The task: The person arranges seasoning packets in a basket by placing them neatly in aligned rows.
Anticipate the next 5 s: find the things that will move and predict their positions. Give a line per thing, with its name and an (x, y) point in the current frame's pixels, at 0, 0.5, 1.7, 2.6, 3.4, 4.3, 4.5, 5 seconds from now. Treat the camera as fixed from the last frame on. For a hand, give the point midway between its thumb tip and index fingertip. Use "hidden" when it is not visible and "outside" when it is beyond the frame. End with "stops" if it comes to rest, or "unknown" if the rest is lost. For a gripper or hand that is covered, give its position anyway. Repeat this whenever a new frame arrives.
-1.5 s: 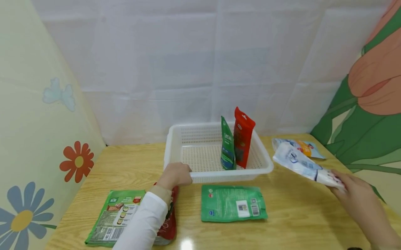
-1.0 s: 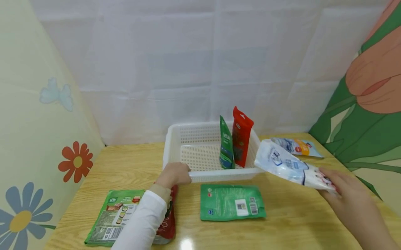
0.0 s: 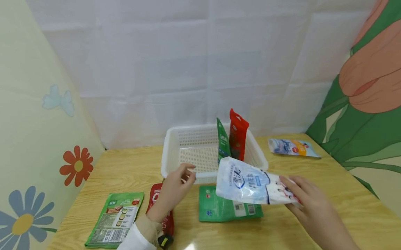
white and pale blue salt pouch: (256, 185) (228, 197) (208, 195) (223, 210) (228, 208) (242, 195) (245, 191) (243, 179)
left hand: (207, 174) (239, 200) (203, 181) (218, 188) (224, 186) (204, 168) (201, 176) (195, 181)
right hand: (291, 193) (263, 196) (243, 210) (237, 219) (239, 215) (252, 204) (254, 201) (251, 190)

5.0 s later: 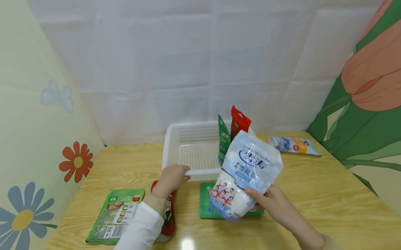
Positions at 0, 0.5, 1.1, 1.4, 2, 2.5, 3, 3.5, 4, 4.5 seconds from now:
white and pale blue salt pouch: (245, 176) (238, 156) (218, 136) (211, 139) (209, 143) stops
right hand: (253, 187) (245, 167) (229, 153) (228, 154) (225, 154) (227, 153) (227, 157) (226, 161) stops

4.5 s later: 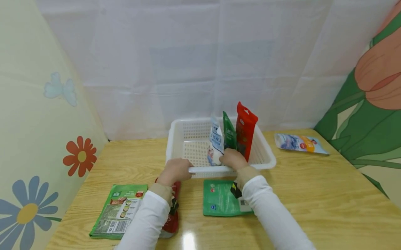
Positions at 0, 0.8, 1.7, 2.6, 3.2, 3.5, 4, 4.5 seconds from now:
right hand: (232, 160) (234, 159) (232, 159) (249, 176) (262, 199) (261, 197) (260, 197) (256, 198)

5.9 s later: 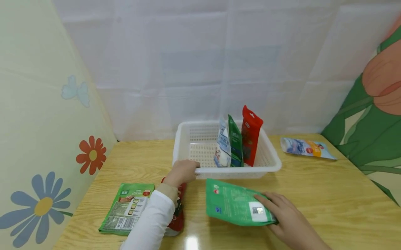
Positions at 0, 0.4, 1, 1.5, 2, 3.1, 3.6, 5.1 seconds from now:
light green pouch with white QR label: (241, 203) (241, 206) (241, 201) (231, 200) (219, 203) (212, 195) (207, 190) (190, 143)
left hand: (203, 175) (204, 168) (227, 199) (250, 211) (243, 206) (224, 196) (221, 192) (203, 148)
right hand: (267, 208) (268, 210) (269, 207) (257, 205) (248, 209) (248, 196) (248, 193) (247, 174)

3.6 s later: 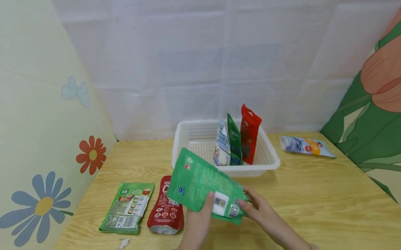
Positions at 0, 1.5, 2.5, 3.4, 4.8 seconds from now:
light green pouch with white QR label: (206, 188) (189, 142) (198, 143) (205, 142) (211, 142)
left hand: (219, 190) (202, 147) (200, 140) (209, 144) (218, 148)
right hand: (247, 191) (246, 173) stops

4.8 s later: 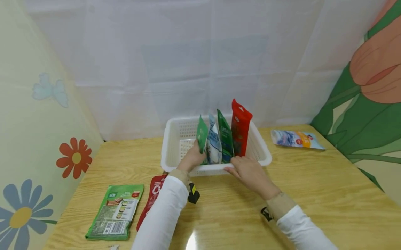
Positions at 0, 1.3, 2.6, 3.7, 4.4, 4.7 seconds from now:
left hand: (209, 146) (200, 176) (195, 174) stops
right hand: (237, 169) (237, 170) (237, 170) (299, 142) (295, 142) (295, 145)

